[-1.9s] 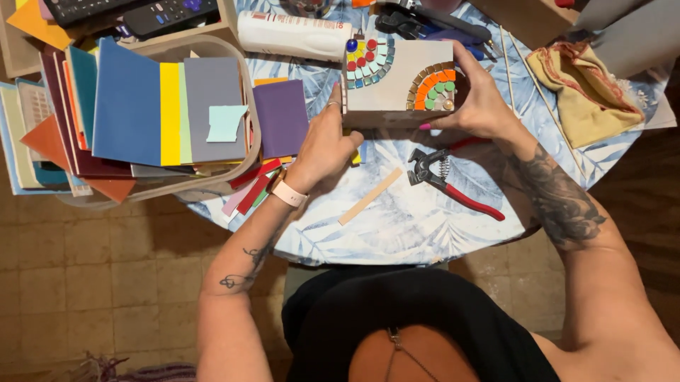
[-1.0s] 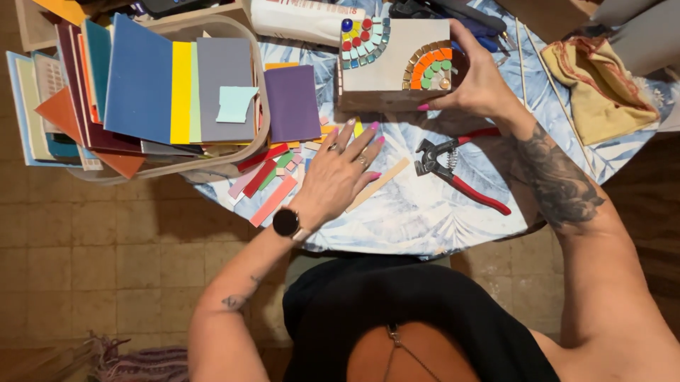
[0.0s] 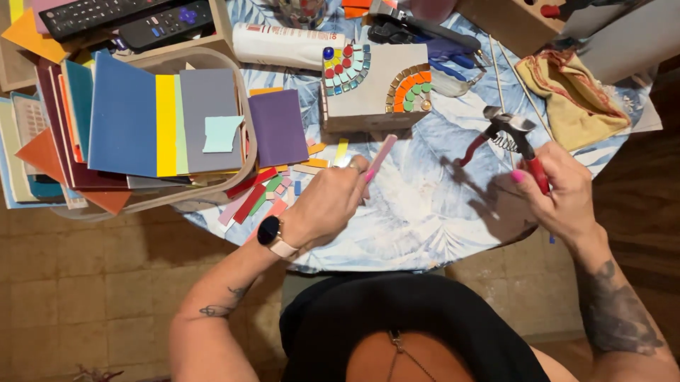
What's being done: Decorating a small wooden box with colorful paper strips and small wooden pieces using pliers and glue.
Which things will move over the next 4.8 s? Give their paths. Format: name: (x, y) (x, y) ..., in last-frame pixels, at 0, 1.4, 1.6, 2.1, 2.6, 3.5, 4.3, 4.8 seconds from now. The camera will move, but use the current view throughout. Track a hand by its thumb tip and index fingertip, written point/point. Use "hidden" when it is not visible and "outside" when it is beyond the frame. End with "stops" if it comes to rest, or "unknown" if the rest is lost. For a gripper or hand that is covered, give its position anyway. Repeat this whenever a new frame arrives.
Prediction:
red-handled tile nippers: (510, 143) (449, 162) (438, 163) (433, 165) (436, 165) (428, 170) stops
long pink strip with tan back: (379, 159) (382, 173) (378, 182) (377, 183) (387, 179) (382, 185) stops
left hand: (368, 179)/(368, 181) (381, 167)/(392, 163) (385, 171)/(384, 179) (379, 172)/(381, 182) (382, 170)/(377, 190) (379, 178)/(381, 185) (376, 179)/(375, 187) (383, 179)/(374, 185)
right hand: (511, 173)/(518, 180) (471, 168)/(468, 164) (466, 168)/(460, 163) (461, 169)/(450, 158) (459, 174)/(447, 155) (445, 179)/(445, 169) (446, 176)/(435, 155) (446, 179)/(432, 152)

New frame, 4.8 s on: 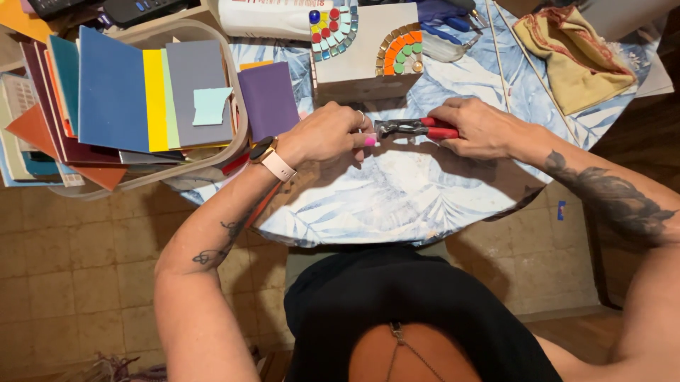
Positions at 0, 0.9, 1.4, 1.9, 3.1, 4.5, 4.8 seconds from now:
left hand: (375, 142)/(367, 150) (372, 141)/(367, 150) (370, 140)/(364, 151) (370, 139)/(364, 149) (352, 139)/(353, 151) (357, 138)/(361, 144) (354, 138)/(359, 145)

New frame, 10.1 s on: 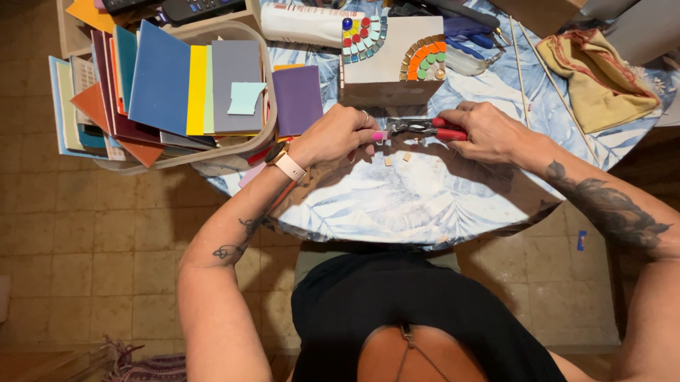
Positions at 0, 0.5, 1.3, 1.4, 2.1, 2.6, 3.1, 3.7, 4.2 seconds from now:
red-handled tile nippers: (429, 128) (429, 130) (428, 127) (428, 127) (428, 130) (427, 129) (477, 119) (517, 108) (517, 108)
left hand: (377, 138)/(381, 147) (378, 138)/(382, 147) (380, 137)/(383, 146) (380, 137)/(383, 147) (383, 139)/(385, 148) (378, 136)/(380, 146) (336, 140)/(348, 127) (384, 136)/(386, 129) (392, 141)/(395, 139)
right hand: (450, 146)/(438, 120) (450, 145)/(440, 126) (448, 142)/(437, 119) (450, 143)/(437, 119) (448, 144)/(436, 120) (444, 142)/(439, 125) (480, 135)/(495, 112) (432, 145)/(429, 127) (413, 154)/(405, 144)

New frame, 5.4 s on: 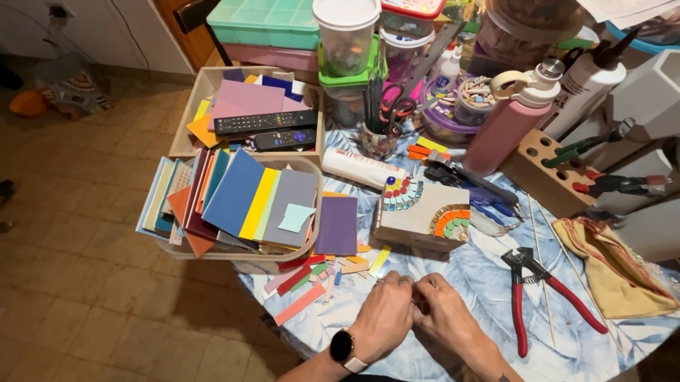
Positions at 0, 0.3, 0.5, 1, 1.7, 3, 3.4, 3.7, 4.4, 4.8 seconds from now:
handful of small pink and tan tile pieces: hidden hidden (412, 302) (404, 298) (392, 293) (378, 284) (392, 293) (396, 296) (402, 318) hidden
left hand: (406, 302)/(407, 290) (404, 302)/(407, 294) (403, 301)/(411, 292) (409, 278)/(412, 286) (391, 272)/(394, 279) (372, 263)/(381, 262) (382, 268)/(410, 270) (395, 278)/(413, 273) (421, 292)/(421, 308) (423, 299)/(427, 298)
right hand: (415, 310)/(414, 298) (414, 309)/(412, 297) (413, 307)/(411, 301) (401, 308)/(402, 288) (412, 310)/(409, 301) (403, 309)/(400, 282) (404, 313)/(399, 297) (414, 311)/(408, 294) (434, 301)/(433, 291) (432, 303)/(430, 295)

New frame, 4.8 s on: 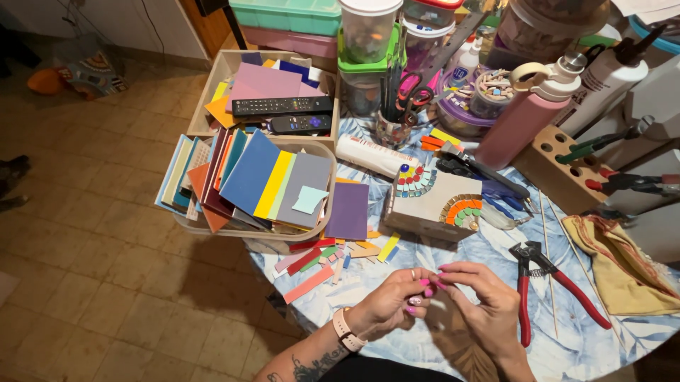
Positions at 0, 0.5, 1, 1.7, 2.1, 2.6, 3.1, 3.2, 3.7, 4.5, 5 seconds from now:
small pink square tile: (435, 279) (438, 280) (440, 280) (468, 200) (464, 177) (418, 210) (405, 204) (407, 206) (404, 204) stops
left hand: (432, 283)/(436, 282) (435, 273)/(439, 285) (437, 276)/(439, 287) (428, 250)/(436, 266) (424, 252)/(431, 269) (376, 230)/(393, 230) (387, 219)/(392, 205) (389, 219)/(392, 203) (394, 219)/(394, 199) stops
right hand: (442, 284)/(440, 276) (443, 286)/(443, 273) (445, 290)/(441, 273) (468, 203)/(478, 196) (463, 178)/(476, 172) (424, 207)/(425, 204) (413, 206)/(412, 206) (418, 205)/(418, 209) (412, 205)/(415, 206) stops

